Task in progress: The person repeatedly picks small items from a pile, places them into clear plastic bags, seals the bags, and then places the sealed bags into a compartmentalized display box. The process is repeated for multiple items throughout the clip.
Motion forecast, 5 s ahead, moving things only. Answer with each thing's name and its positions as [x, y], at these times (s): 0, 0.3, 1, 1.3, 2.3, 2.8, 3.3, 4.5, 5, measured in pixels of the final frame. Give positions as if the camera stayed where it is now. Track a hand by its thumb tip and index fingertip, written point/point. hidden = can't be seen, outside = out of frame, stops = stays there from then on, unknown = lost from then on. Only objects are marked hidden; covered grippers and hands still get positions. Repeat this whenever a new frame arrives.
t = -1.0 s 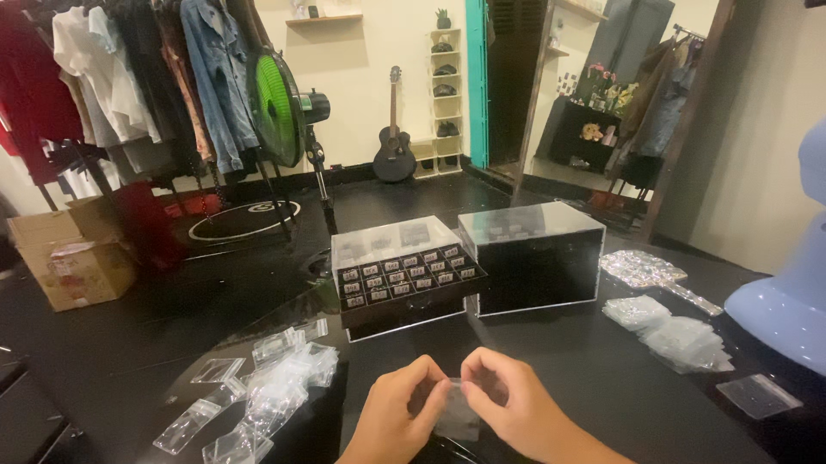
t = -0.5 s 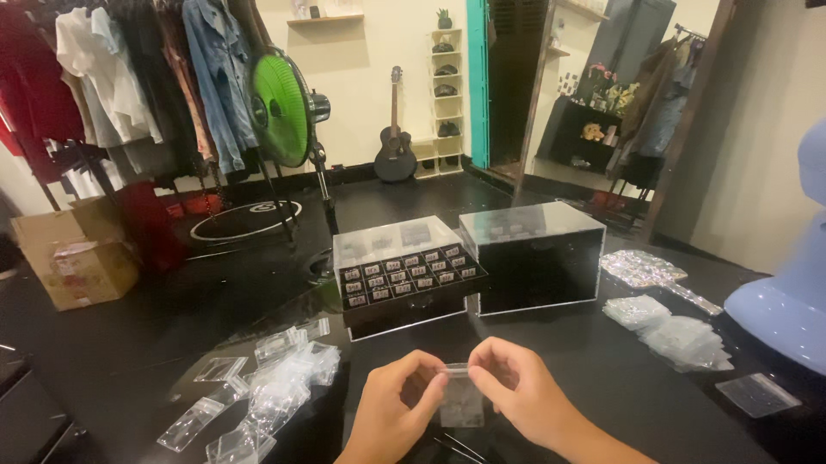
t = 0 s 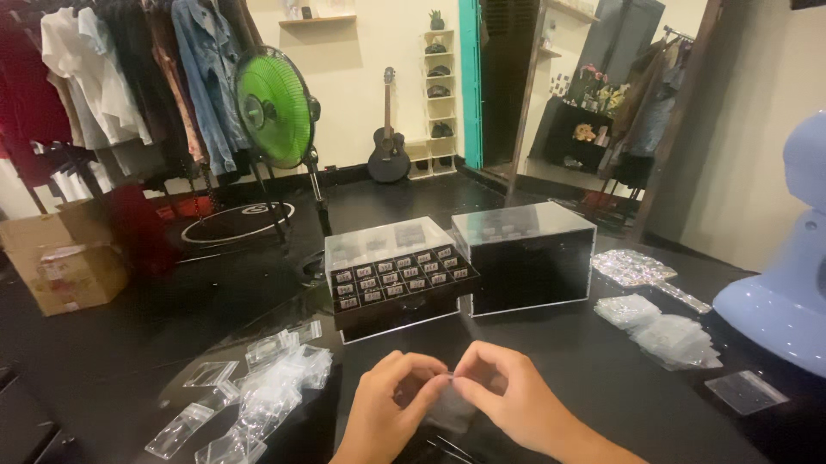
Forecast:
small clear zip bag: [449, 405] [447, 408] [619, 289] [619, 307] hidden hidden hidden hidden hidden
small clear zip bag with shiny items: hidden hidden hidden hidden hidden [419, 390] [450, 368] [458, 399] [470, 409]
left hand: [446, 380]/[448, 378] [440, 383]/[441, 387] [438, 398]/[444, 395] [434, 403]/[443, 404] [256, 401]/[263, 389] [391, 394]/[410, 400] [422, 389]/[456, 378] [459, 377]/[462, 378] [453, 395]/[468, 398]
right hand: [454, 381]/[462, 391] [453, 385]/[456, 391] [614, 277]/[619, 277] [638, 294]/[645, 298] [490, 375]/[499, 386] [454, 373]/[440, 387] [460, 376]/[454, 368] [467, 377]/[462, 381] [471, 382]/[476, 390]

